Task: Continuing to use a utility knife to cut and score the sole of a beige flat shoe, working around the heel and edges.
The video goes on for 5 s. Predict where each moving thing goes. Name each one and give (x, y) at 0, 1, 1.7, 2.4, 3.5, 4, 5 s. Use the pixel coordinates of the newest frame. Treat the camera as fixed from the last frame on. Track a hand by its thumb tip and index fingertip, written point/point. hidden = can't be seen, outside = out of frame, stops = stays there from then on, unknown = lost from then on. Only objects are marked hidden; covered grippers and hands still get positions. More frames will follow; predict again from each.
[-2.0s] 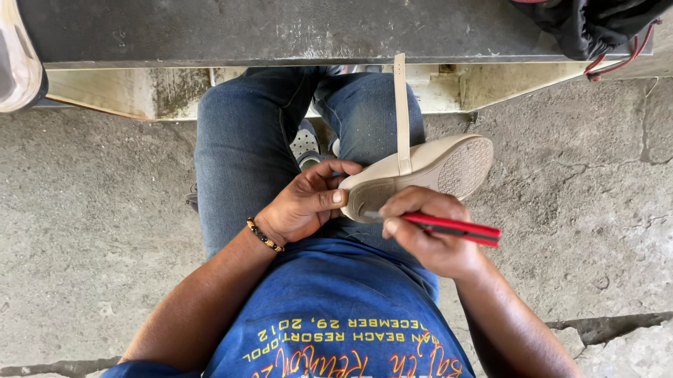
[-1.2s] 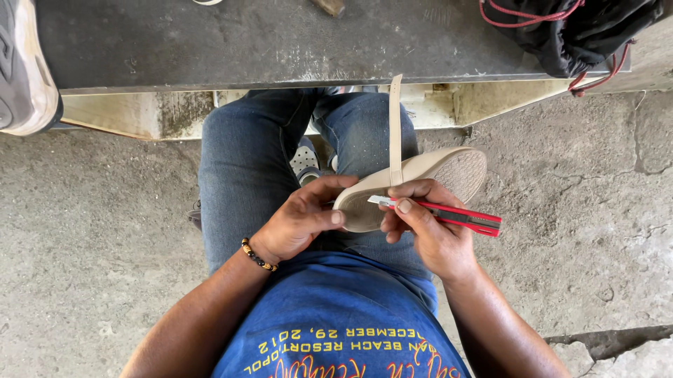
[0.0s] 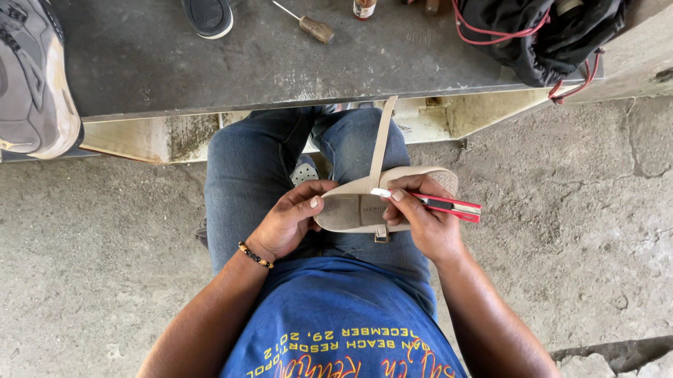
red utility knife: (429, 203) (434, 200) (405, 208) (406, 226) (397, 230) (397, 218) (408, 229)
beige flat shoe with strap: (385, 202) (359, 222) (370, 231) (368, 229) stops
left hand: (322, 199)/(334, 186) (309, 163)/(330, 163) (338, 171)/(343, 181) (339, 173)/(349, 181) (343, 170)/(354, 177) (345, 172)/(350, 184) (346, 171)/(352, 183)
right hand: (391, 192)/(388, 186) (380, 194)/(377, 181) (368, 201)/(368, 194) (370, 210)/(366, 207) (357, 221)/(358, 212) (356, 213)/(355, 204) (367, 226)/(367, 219)

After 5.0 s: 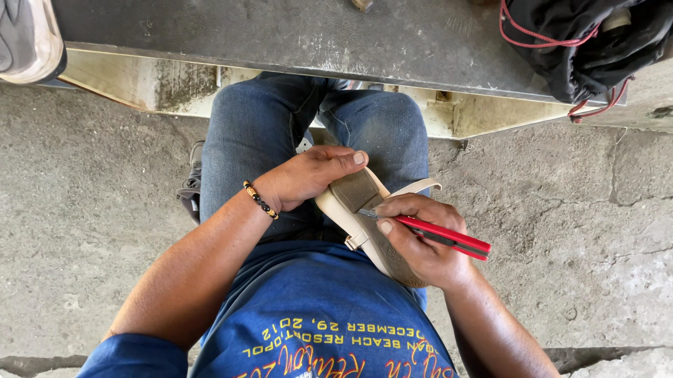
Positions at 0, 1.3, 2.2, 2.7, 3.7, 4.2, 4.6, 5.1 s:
red utility knife: (428, 231) (405, 262) (405, 239) (408, 258) (432, 215) (431, 213) (433, 211) (429, 216)
left hand: (365, 158)/(367, 171) (363, 159)/(365, 173) (364, 161)/(362, 176) (362, 159)/(361, 174) (330, 219)/(362, 159) (325, 216)/(357, 154) (341, 214)/(346, 213) (327, 181)/(332, 163)
right hand: (384, 222)/(385, 214) (371, 232)/(368, 230) (365, 216)/(365, 210) (372, 232)/(369, 231) (395, 198)/(394, 190) (394, 198)/(392, 189) (395, 196)/(393, 187) (391, 202)/(389, 193)

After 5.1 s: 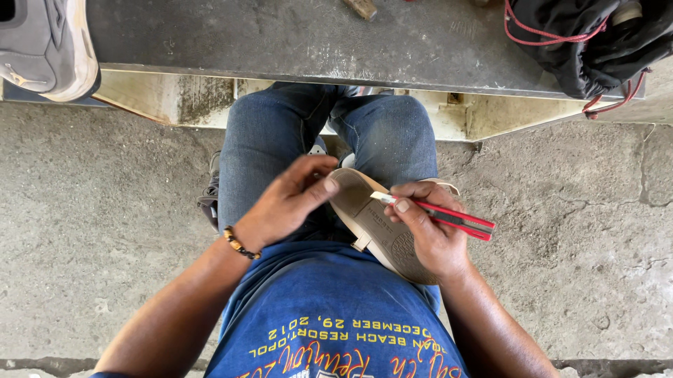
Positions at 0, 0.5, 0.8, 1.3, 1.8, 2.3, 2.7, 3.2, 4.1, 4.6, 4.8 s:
red utility knife: (434, 212) (416, 238) (415, 238) (409, 241) (447, 218) (505, 205) (439, 222) (431, 212) (415, 180) stops
beige flat shoe with strap: (381, 225) (372, 223) (371, 223) (370, 223) (381, 231) (353, 221) (229, 64) outside (167, 1) stops
left hand: (334, 182)/(339, 165) (345, 179)/(348, 167) (346, 180)/(349, 169) (348, 176)/(351, 166) (347, 195)/(352, 192) (358, 298)/(369, 195) (276, 151)/(280, 98) (193, 57)/(212, 52) outside outside outside
right hand: (396, 200)/(394, 192) (377, 224)/(379, 216) (375, 224)/(377, 218) (371, 227)/(369, 224) (410, 208)/(406, 201) (479, 192)/(475, 184) (410, 209)/(404, 208) (407, 203)/(397, 198) (386, 170)/(380, 170) unknown

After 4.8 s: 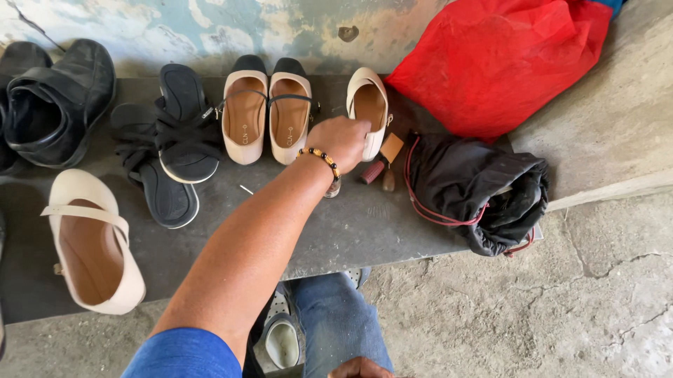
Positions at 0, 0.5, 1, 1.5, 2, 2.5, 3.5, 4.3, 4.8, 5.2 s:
beige flat shoe with strap: (367, 112) (348, 57) (309, 371) outside outside stops
left hand: (357, 139)/(360, 143) (358, 97)/(352, 98) outside outside/(312, 367) outside stops

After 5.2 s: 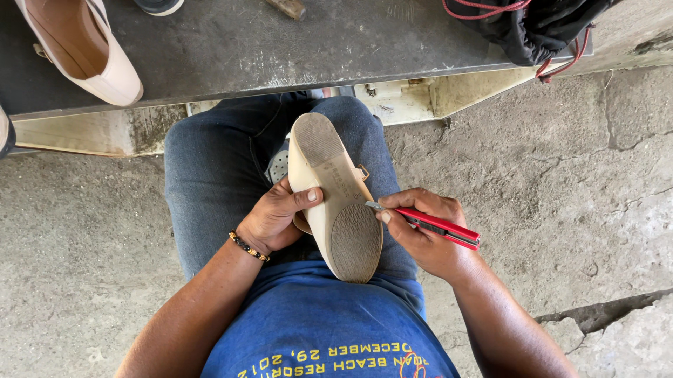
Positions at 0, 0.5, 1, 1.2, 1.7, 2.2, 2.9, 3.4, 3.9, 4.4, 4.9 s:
red utility knife: (425, 222) (481, 198) (420, 220) (434, 218) (424, 213) (400, 215) (402, 225) (411, 241) (418, 259) (430, 259) (429, 233)
beige flat shoe with strap: (336, 196) (312, 128) (344, 203) (344, 185) (345, 191) (345, 200) stops
left hand: (329, 193)/(329, 178) (325, 167)/(319, 147) (316, 200)/(348, 197) (346, 221)/(352, 204) (327, 200)/(336, 192) (331, 202)/(337, 201) (333, 208)/(340, 205) (332, 211)/(339, 208) (332, 213)/(338, 209) (327, 210)/(338, 201) (346, 214)/(349, 192)
right hand: (386, 210)/(384, 200) (442, 174)/(436, 166) (377, 200)/(381, 188) (393, 195)/(391, 184) (377, 204)/(371, 193) (357, 196)/(358, 186) (361, 209)/(361, 201) (369, 225)/(366, 218) (373, 243)/(369, 236) (384, 253)/(380, 253) (385, 219)/(381, 207)

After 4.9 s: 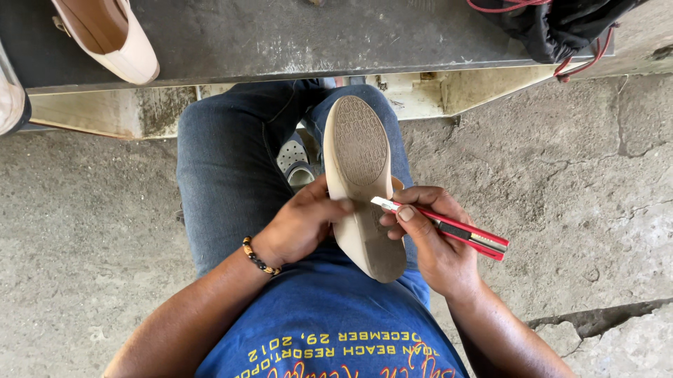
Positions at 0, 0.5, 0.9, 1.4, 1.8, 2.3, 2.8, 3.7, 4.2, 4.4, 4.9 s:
red utility knife: (443, 225) (430, 221) (424, 226) (429, 240) (437, 248) (441, 254) (437, 216) (426, 225) (418, 230) (416, 233) (426, 233)
left hand: (358, 202)/(362, 181) (350, 195)/(357, 193) (346, 196)/(354, 195) (353, 197)/(360, 197) (352, 197)/(361, 198) (355, 200)/(363, 199) (346, 210)/(344, 166) (341, 303)/(338, 312) (356, 227)/(355, 227) (361, 250)/(353, 245) (332, 194)/(327, 181)
right hand: (399, 208)/(394, 196) (387, 205)/(388, 193) (380, 207)/(382, 198) (386, 223)/(387, 216) (391, 230)/(390, 224) (394, 244)/(392, 237) (407, 196)/(397, 182) (396, 204)/(391, 187) (395, 201)/(390, 188) (388, 206)/(387, 195) (394, 207)/(388, 198)

